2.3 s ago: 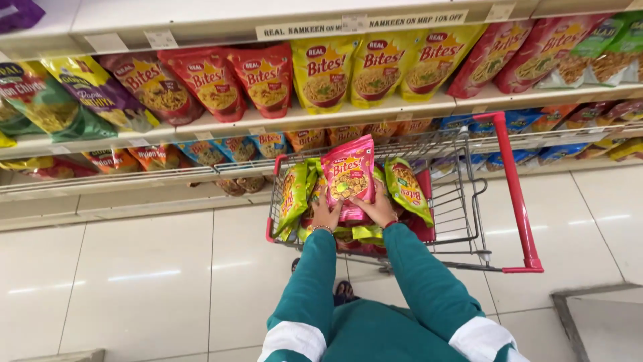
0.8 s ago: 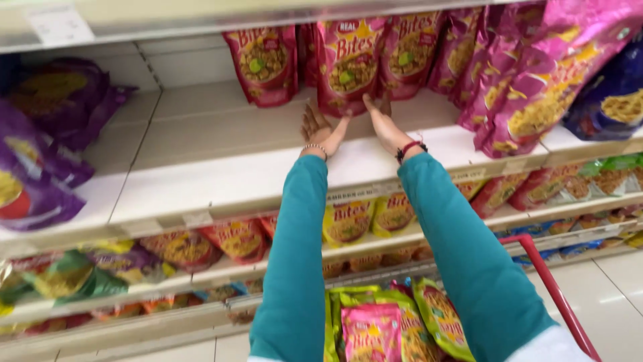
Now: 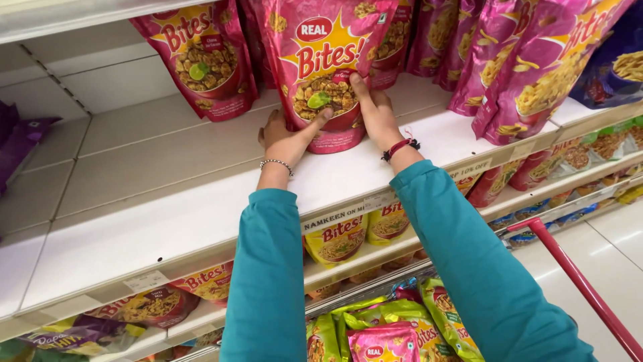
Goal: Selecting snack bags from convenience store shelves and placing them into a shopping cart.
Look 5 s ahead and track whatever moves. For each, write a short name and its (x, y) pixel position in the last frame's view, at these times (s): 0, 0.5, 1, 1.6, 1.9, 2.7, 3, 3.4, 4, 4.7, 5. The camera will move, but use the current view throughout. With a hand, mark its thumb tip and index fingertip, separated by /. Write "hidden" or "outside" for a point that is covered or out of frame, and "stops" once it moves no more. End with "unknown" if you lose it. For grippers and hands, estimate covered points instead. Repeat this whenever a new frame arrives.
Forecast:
bunch of pink Real Bites bags: (327, 75) (340, 75) (384, 54) (393, 54) (386, 59) (381, 66) (384, 67) (396, 84) (428, 237) (420, 294) (427, 286)
left hand: (332, 117)/(301, 111) (345, 119)/(321, 101) (389, 90)/(349, 68) (401, 85)/(340, 58) (397, 92)/(349, 64) (390, 103)/(340, 70) (395, 103)/(350, 69) (403, 121)/(375, 93) (445, 274)/(400, 235) (444, 319)/(403, 321) (454, 319)/(413, 302)
right hand: (355, 79)/(350, 95) (365, 80)/(358, 81) (405, 59)/(413, 68) (422, 53)/(417, 49) (418, 55)/(414, 60) (409, 63)/(390, 64) (418, 59)/(395, 65) (432, 74)/(400, 80) (473, 229)/(438, 213) (442, 290)/(437, 293) (446, 283)/(447, 277)

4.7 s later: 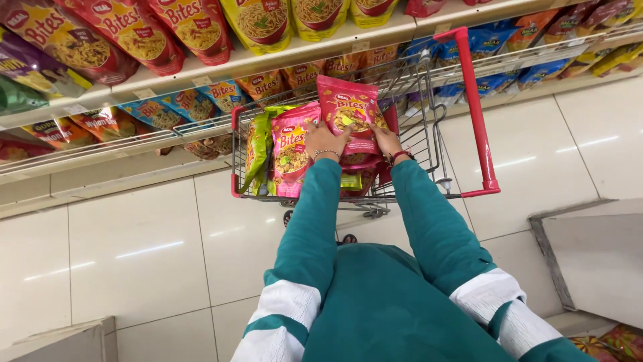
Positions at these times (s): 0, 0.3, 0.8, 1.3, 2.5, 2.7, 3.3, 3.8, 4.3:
bunch of pink Real Bites bags: (349, 119) (361, 120) (362, 122) (389, 138) stops
left hand: (354, 128)/(325, 132) (365, 132)/(339, 121) (356, 135)/(354, 132) outside outside outside outside outside outside
right hand: (371, 122)/(372, 131) (384, 126)/(389, 124) (389, 122)/(390, 123) outside outside outside outside outside outside

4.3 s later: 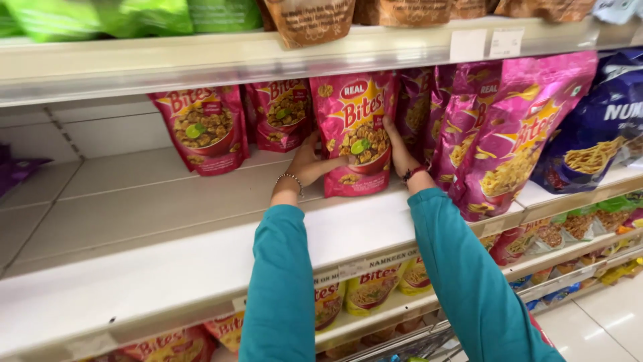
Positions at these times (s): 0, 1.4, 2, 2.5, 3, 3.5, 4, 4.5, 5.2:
bunch of pink Real Bites bags: (357, 133) outside outside outside stops
stack of pink Real Bites bags: (204, 129) (204, 129) (204, 129) (204, 129) (204, 129) (192, 139) (202, 157) (204, 164) (260, 159)
left hand: (350, 162)/(323, 130) outside outside (335, 349)/(334, 325) (262, 211)/(230, 193) (217, 153)/(161, 134) (204, 154)/(190, 137) (204, 168)/(169, 148) (256, 163)/(248, 145)
right hand: (389, 119)/(375, 120) outside outside (400, 317)/(403, 307) (285, 212)/(290, 178) (219, 154)/(244, 126) (235, 136)/(247, 132) (229, 152)/(241, 143) (291, 144)/(289, 134)

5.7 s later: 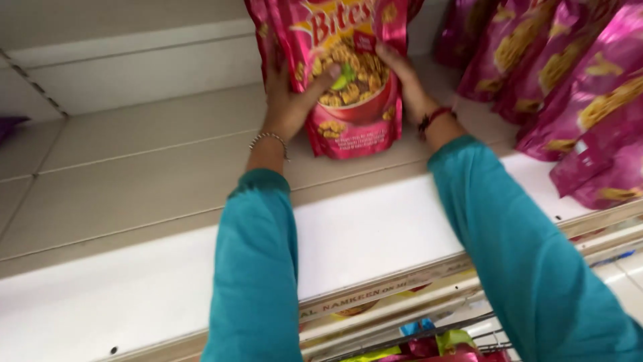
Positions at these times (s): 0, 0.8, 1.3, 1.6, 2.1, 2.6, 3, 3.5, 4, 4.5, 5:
stack of pink Real Bites bags: (345, 75) (331, 67) (345, 84) (405, 154) (495, 350) (421, 342) (416, 358) (414, 360) (423, 357) (421, 361) outside
left hand: (337, 73)/(280, 44) (318, 64)/(276, 38) (334, 99)/(289, 57) (401, 193)/(350, 130) outside/(444, 336) outside/(368, 354) outside outside outside/(443, 354) outside (445, 320)/(431, 304)
right hand: (382, 47)/(361, 44) (372, 31)/(349, 33) (387, 63)/(361, 57) (476, 141)/(439, 106) outside/(534, 318) outside/(461, 356) outside/(469, 346) outside (502, 326)/(508, 320) (481, 340)/(485, 313) (502, 312)/(498, 296)

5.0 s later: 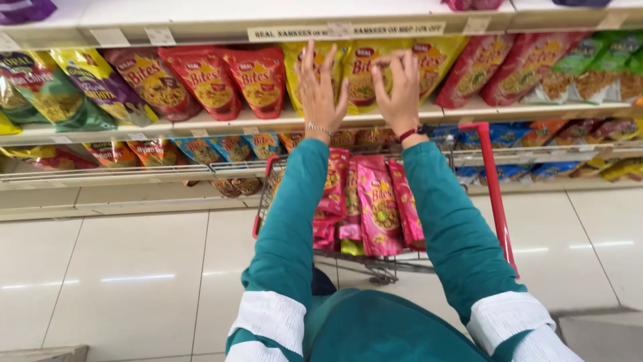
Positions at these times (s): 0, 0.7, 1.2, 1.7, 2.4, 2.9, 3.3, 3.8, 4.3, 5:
pink Real Bites snack bag: hidden outside outside outside outside (371, 43) (341, 161) (336, 167) (332, 172) (322, 181)
pink Real Bites snack bag: hidden outside outside outside outside (435, 55) (389, 145) (376, 174) (375, 182) (352, 185)
left hand: (345, 75)/(331, 46) outside outside outside outside (361, 80)/(339, 48) (344, 184)/(323, 181) (336, 188)/(321, 164) (330, 196)/(323, 175) (310, 238)/(298, 206)
right hand: (374, 68)/(378, 65) outside outside outside outside (383, 90)/(399, 65) (379, 162)/(383, 158) (378, 184)/(389, 189) (361, 214)/(380, 179) (346, 245)/(354, 226)

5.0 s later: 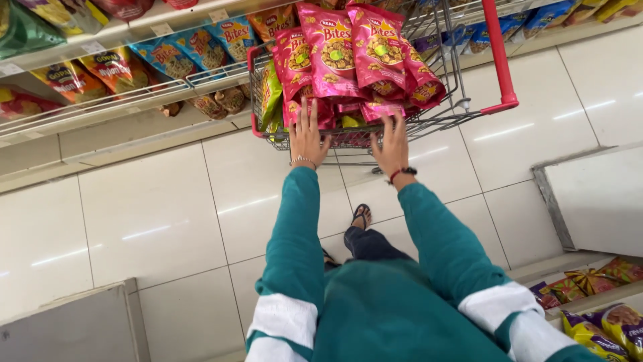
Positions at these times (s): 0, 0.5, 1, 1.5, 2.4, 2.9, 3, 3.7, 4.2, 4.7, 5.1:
left hand: (330, 137)/(312, 100) (330, 140)/(299, 115) (332, 140)/(302, 118) (335, 141)/(304, 119) (338, 137)/(307, 117) (335, 136)/(303, 115) (335, 137)/(303, 116) (334, 132)/(303, 114) (331, 140)/(303, 121) (337, 152)/(336, 144) (344, 155)/(338, 149)
right hand: (373, 133)/(381, 109) (352, 170)/(354, 158) (353, 164)/(354, 160) (358, 168)/(360, 164) (364, 162)/(359, 164) (349, 160)/(357, 159) (350, 161)/(348, 167) (353, 162)/(352, 157) (350, 127)/(348, 128) (342, 147)/(343, 148) (339, 140)/(340, 141)

